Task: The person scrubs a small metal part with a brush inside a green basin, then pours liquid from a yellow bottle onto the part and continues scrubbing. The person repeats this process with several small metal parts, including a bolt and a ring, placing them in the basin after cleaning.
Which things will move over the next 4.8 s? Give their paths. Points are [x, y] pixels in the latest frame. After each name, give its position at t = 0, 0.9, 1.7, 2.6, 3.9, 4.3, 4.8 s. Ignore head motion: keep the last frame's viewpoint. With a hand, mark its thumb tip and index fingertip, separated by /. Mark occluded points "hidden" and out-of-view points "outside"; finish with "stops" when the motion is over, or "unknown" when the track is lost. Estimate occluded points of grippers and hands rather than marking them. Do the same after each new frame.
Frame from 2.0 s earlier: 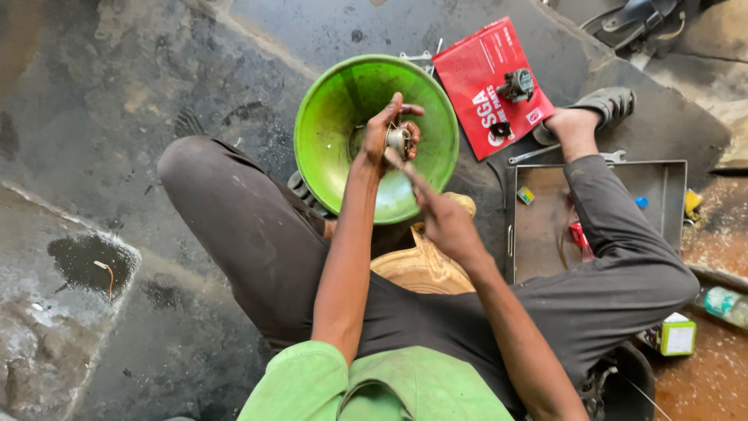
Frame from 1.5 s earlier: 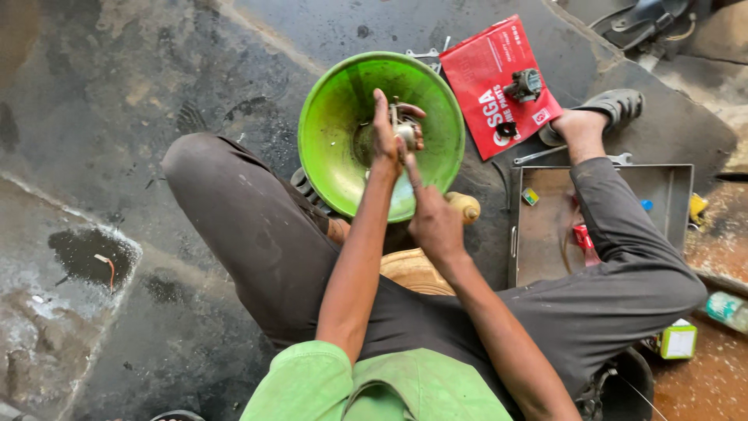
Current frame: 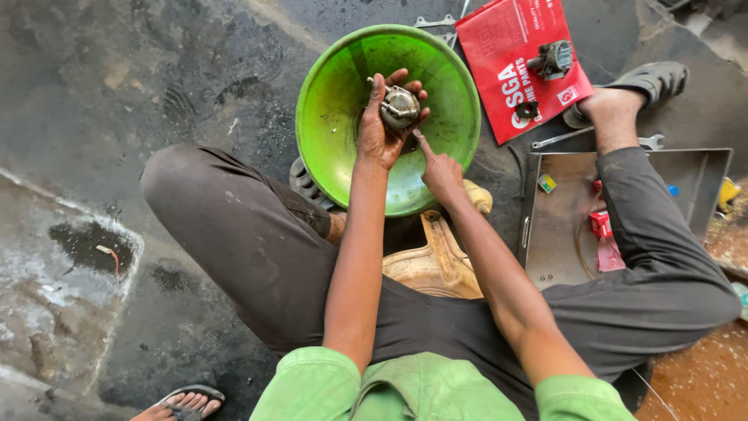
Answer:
round metal carburetor part: [400, 109] [416, 155] [420, 146] [412, 140] [406, 115] [392, 124] [397, 144]
cleaning toothbrush: [417, 134] [421, 185] [439, 169] [439, 169] [417, 155] [453, 141] [409, 178]
left hand: [372, 81]/[401, 74] [417, 95]/[430, 130] [406, 88]/[421, 123] [386, 97]/[423, 114] [377, 92]/[409, 86] [360, 90]/[398, 91] [390, 118]/[392, 133]
right hand: [433, 169]/[420, 130] [448, 222]/[434, 181] [440, 221]/[436, 173] [445, 211]/[453, 167] [428, 185]/[415, 151] [459, 189]/[462, 151] [423, 218]/[411, 183]

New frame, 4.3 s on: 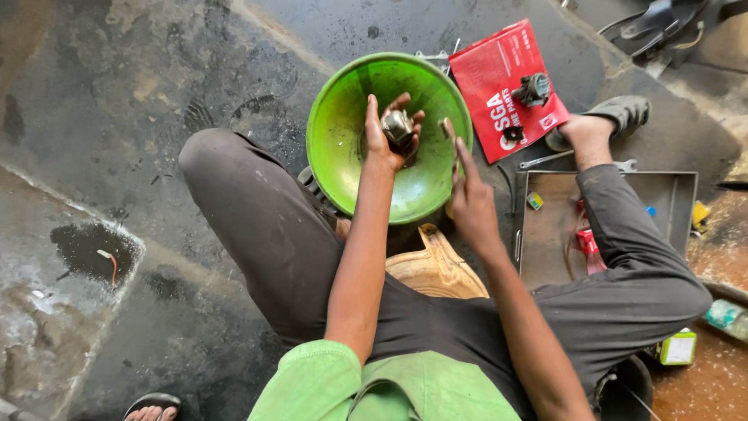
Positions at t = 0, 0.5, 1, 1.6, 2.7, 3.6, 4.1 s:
round metal carburetor part: [397, 127] [400, 151] [421, 128] [422, 122] [443, 122] [423, 127] [417, 128]
cleaning toothbrush: [451, 137] [412, 169] [430, 148] [439, 143] [471, 143] [428, 158] [428, 149]
left hand: [371, 96]/[404, 99] [395, 127]/[396, 140] [414, 99]/[416, 109] [411, 96]/[420, 105] [423, 82]/[454, 77] [411, 89]/[423, 90] [417, 94]/[426, 97]
right hand: [456, 181]/[459, 145] [423, 209]/[414, 170] [441, 190]/[434, 173] [449, 188]/[452, 153] [475, 181]/[484, 145] [444, 192]/[442, 154] [439, 184]/[444, 141]

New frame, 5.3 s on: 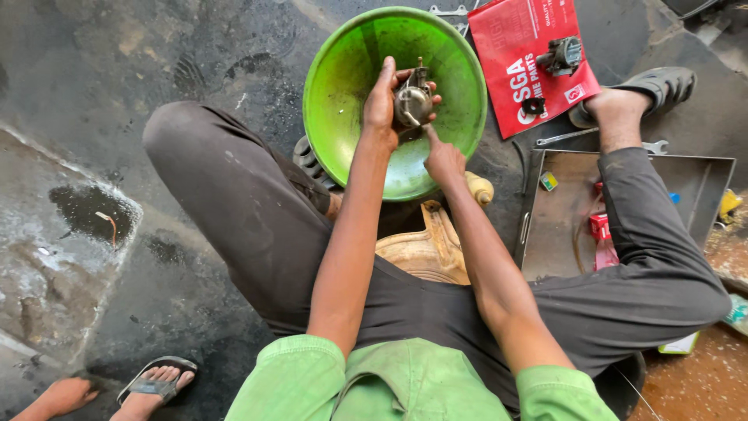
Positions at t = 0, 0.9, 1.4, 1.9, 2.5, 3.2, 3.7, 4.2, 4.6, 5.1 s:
round metal carburetor part: [413, 103] [422, 109] [435, 124] [431, 130] [414, 111] [433, 113] [438, 125] [414, 103] [384, 104] [414, 95]
cleaning toothbrush: [420, 125] [432, 113] [448, 130] [454, 128] [463, 128] [482, 130] [460, 145] [440, 118] [430, 120] [459, 120]
left hand: [386, 61]/[415, 73] [413, 66]/[431, 90] [427, 80]/[441, 96] [433, 81]/[447, 55] [378, 66]/[418, 79] [428, 72]/[448, 86] [475, 99]/[464, 115] [398, 57]/[423, 57] [346, 70]/[382, 80] [372, 68]/[398, 77]
right hand: [432, 159]/[425, 127] [441, 166]/[446, 121] [442, 181]/[444, 123] [459, 179]/[467, 124] [462, 180]/[470, 137] [488, 177]/[492, 140] [491, 168]/[477, 140] [448, 133]/[450, 135] [445, 137]/[449, 134] [468, 144]/[469, 139]

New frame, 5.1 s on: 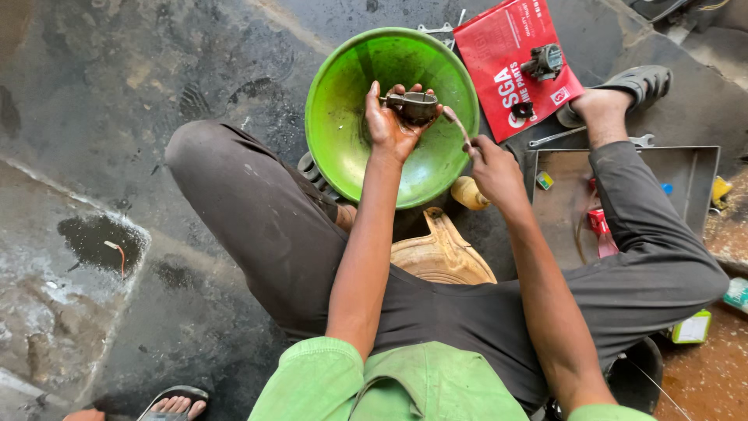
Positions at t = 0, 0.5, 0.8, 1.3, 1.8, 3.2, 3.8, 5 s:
round metal carburetor part: [416, 106] [453, 115] [446, 118] [448, 114] [434, 94] [428, 110] [426, 106] [435, 136]
cleaning toothbrush: [459, 127] [474, 123] [450, 139] [438, 137] [450, 152] [460, 132] [466, 141] [478, 145]
left hand: [375, 84]/[400, 91] [432, 91]/[447, 97] [417, 86]/[455, 90] [410, 88]/[452, 99] [410, 83]/[433, 72] [403, 89]/[416, 92] [412, 81]/[431, 81] [450, 103]/[455, 128]
right hand: [470, 149]/[470, 145] [477, 149]/[480, 135] [461, 166]/[465, 159] [442, 171]/[446, 169] [456, 185]/[457, 178] [449, 172]/[450, 166] [472, 165]/[474, 159] [487, 142]/[475, 131]

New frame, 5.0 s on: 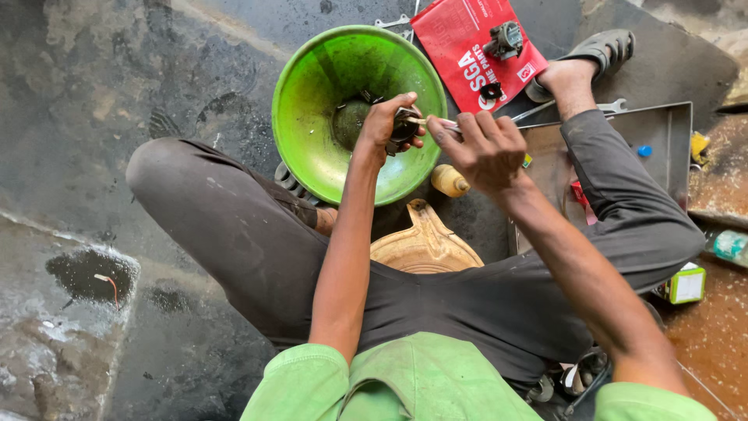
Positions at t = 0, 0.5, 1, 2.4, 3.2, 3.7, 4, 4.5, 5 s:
round metal carburetor part: [403, 125] [366, 102] [362, 110] [394, 97] [400, 100] [400, 113] [398, 95] [404, 94] [404, 94]
cleaning toothbrush: [437, 124] [407, 131] hidden [342, 172] stops
yellow squeeze bottle: [449, 180] [441, 183] [436, 184] [538, 103] [519, 103] [521, 119] [515, 105] [514, 87] [522, 83]
left hand: [414, 89]/[422, 115] [355, 72]/[370, 83] [345, 80]/[365, 86] [365, 76]/[406, 82] [375, 72]/[426, 74] [384, 79]/[439, 75] [376, 63]/[417, 66] [379, 70]/[413, 80] [385, 64]/[402, 74]
right hand: [450, 124]/[437, 114] [423, 154]/[418, 153] [442, 209]/[444, 151] [489, 128]/[528, 110] [472, 126]/[508, 105] [467, 150]/[530, 101] [457, 135]/[501, 95] [456, 112]/[485, 90] [465, 107]/[496, 83]

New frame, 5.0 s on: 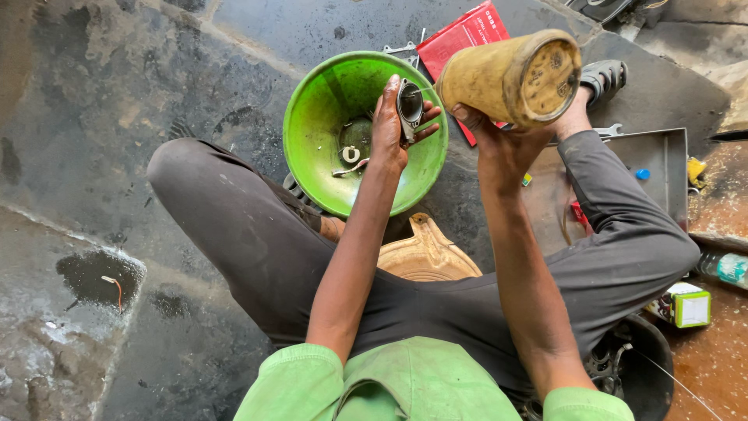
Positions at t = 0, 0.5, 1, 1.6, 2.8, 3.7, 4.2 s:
round metal carburetor part: [409, 106] [411, 105] [408, 108] [397, 109] [407, 122] [400, 122] [401, 122]
yellow squeeze bottle: [508, 82] [515, 87] [495, 99] [488, 107] [495, 99] [523, 96] [532, 102]
left hand: [391, 80]/[407, 89] [392, 80]/[422, 73] [396, 82]/[418, 85] [381, 83]/[406, 82] [429, 144]/[406, 78] [383, 98]/[409, 93] [384, 103]/[411, 94]
right hand: [459, 106]/[487, 84] [463, 119]/[498, 88] [452, 137]/[478, 93] [446, 137]/[477, 104] [455, 128]/[484, 100] [495, 119]/[555, 88] [500, 123]/[544, 93]

